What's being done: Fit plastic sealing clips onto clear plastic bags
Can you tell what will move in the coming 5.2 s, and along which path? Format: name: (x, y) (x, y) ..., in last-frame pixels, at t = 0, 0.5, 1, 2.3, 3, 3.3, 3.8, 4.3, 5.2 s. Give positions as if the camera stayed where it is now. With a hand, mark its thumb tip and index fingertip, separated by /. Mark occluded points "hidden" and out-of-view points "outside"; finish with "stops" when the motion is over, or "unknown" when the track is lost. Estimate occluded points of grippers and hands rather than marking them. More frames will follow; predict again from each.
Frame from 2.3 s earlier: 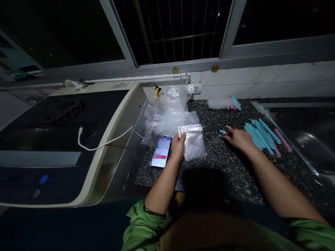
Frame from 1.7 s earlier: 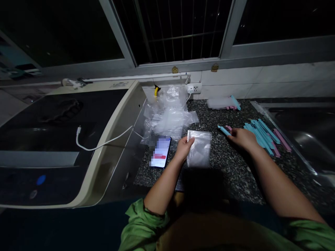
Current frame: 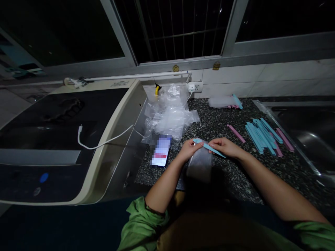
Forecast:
clear plastic bag: (200, 161) (197, 151) (200, 150) (196, 152) (197, 154) (198, 154) stops
light blue sealing clip: (209, 147) (200, 136) (202, 135) (200, 136) (201, 138) stops
left hand: (206, 144)/(202, 145) (193, 134)/(191, 137) (197, 137)/(193, 138) (189, 134)/(191, 137) stops
right hand: (207, 145)/(207, 150) (209, 141)/(209, 136) (211, 139)/(210, 138) (210, 141)/(205, 138) (210, 141)/(207, 138) (211, 140)/(207, 138) (211, 141)/(206, 138) (211, 140)/(207, 138) (213, 139)/(209, 136)

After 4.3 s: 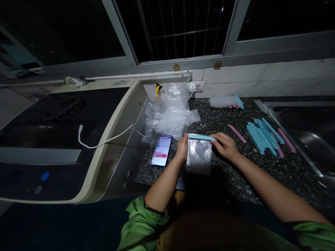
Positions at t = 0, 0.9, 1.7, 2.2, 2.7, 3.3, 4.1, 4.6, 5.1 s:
clear plastic bag: (199, 154) (201, 153) (199, 154) (198, 153) (191, 149) stops
light blue sealing clip: (202, 137) (204, 137) (210, 134) (213, 135) (211, 135) (213, 134) (217, 132) stops
left hand: (188, 131)/(192, 138) (188, 132)/(191, 137) (187, 130)/(191, 138) (185, 130)/(190, 137) (178, 130)/(181, 136) (179, 128)/(182, 138) (178, 128)/(183, 134) (179, 128)/(184, 133) (182, 129)/(185, 136)
right hand: (211, 140)/(207, 138) (213, 139)/(210, 136) (219, 135)/(215, 132) (221, 134)/(219, 131) (217, 135)/(214, 132) (218, 134)/(215, 131) (221, 132)/(219, 129) (221, 132)/(220, 130) (214, 136)/(215, 133)

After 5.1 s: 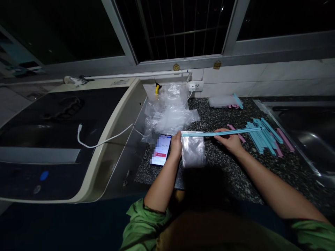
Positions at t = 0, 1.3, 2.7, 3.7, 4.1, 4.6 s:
clear plastic bag: (193, 149) (201, 146) (197, 147) stops
light blue sealing clip: (218, 133) (223, 131) (216, 135) (211, 137) stops
left hand: (181, 129)/(185, 136) (197, 139)/(192, 134) (193, 136)/(193, 136) stops

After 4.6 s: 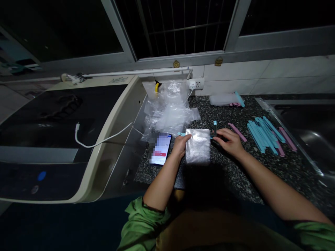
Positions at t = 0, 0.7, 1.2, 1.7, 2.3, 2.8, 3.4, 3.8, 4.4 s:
clear plastic bag: (198, 146) (198, 146) (198, 146) (199, 147) (200, 147) (201, 148) (201, 148) (202, 147) (204, 151)
light blue sealing clip: (213, 135) (204, 136) (204, 137) (198, 136) (197, 135) (197, 135) (198, 135) (198, 135) (203, 138)
right hand: (213, 137)/(212, 134) (213, 139)/(209, 136) stops

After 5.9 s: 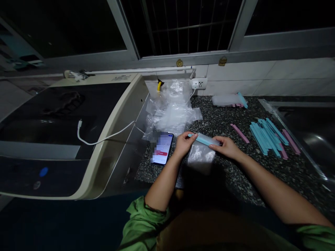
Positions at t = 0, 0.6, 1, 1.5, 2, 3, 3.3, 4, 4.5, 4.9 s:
clear plastic bag: (202, 154) (201, 154) (202, 152) (205, 145) (206, 145) (201, 146) (202, 145) (198, 139) (201, 145) (200, 146)
light blue sealing clip: (204, 139) (204, 141) (204, 138) (208, 133) (209, 133) (201, 136) (201, 134) (193, 129) (199, 133) (200, 134)
left hand: (198, 134)/(195, 136) (192, 133)/(189, 135) (195, 134)/(194, 135) (205, 141)/(200, 147) (205, 142)/(199, 147) (200, 136)/(198, 137) (199, 134)/(197, 133) (191, 130)/(190, 129) (197, 133)/(196, 133) (199, 135)/(199, 138)
right hand: (208, 146)/(211, 145) (208, 146)/(210, 146) (209, 144)/(210, 144) (212, 140)/(214, 139) (214, 138)/(215, 138) (209, 141)/(208, 138) (209, 142)/(211, 144) (206, 146)/(211, 150) (214, 138)/(214, 132) (213, 138)/(213, 137)

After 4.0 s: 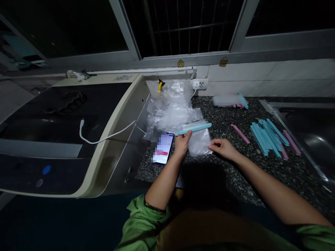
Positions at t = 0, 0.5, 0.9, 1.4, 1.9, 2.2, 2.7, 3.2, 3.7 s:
clear plastic bag: (198, 139) (201, 145) (200, 146) (212, 129) (229, 102) (227, 100) stops
light blue sealing clip: (193, 129) (199, 133) (200, 134) (218, 119) (240, 101) stops
left hand: (191, 130)/(191, 129) (198, 133)/(197, 133) (200, 135)/(199, 138) (206, 128)/(205, 128) (225, 104)/(218, 100) (230, 104)/(223, 97) (225, 106)/(221, 101) (176, 106)/(178, 107) (170, 114)/(169, 115)
right hand: (206, 146)/(212, 150) (215, 138)/(215, 133) (214, 139)/(213, 137) (228, 128)/(230, 128) (243, 106)/(246, 107) (242, 102)/(245, 104) (238, 103)/(243, 105) (201, 109)/(201, 110) (185, 114)/(186, 117)

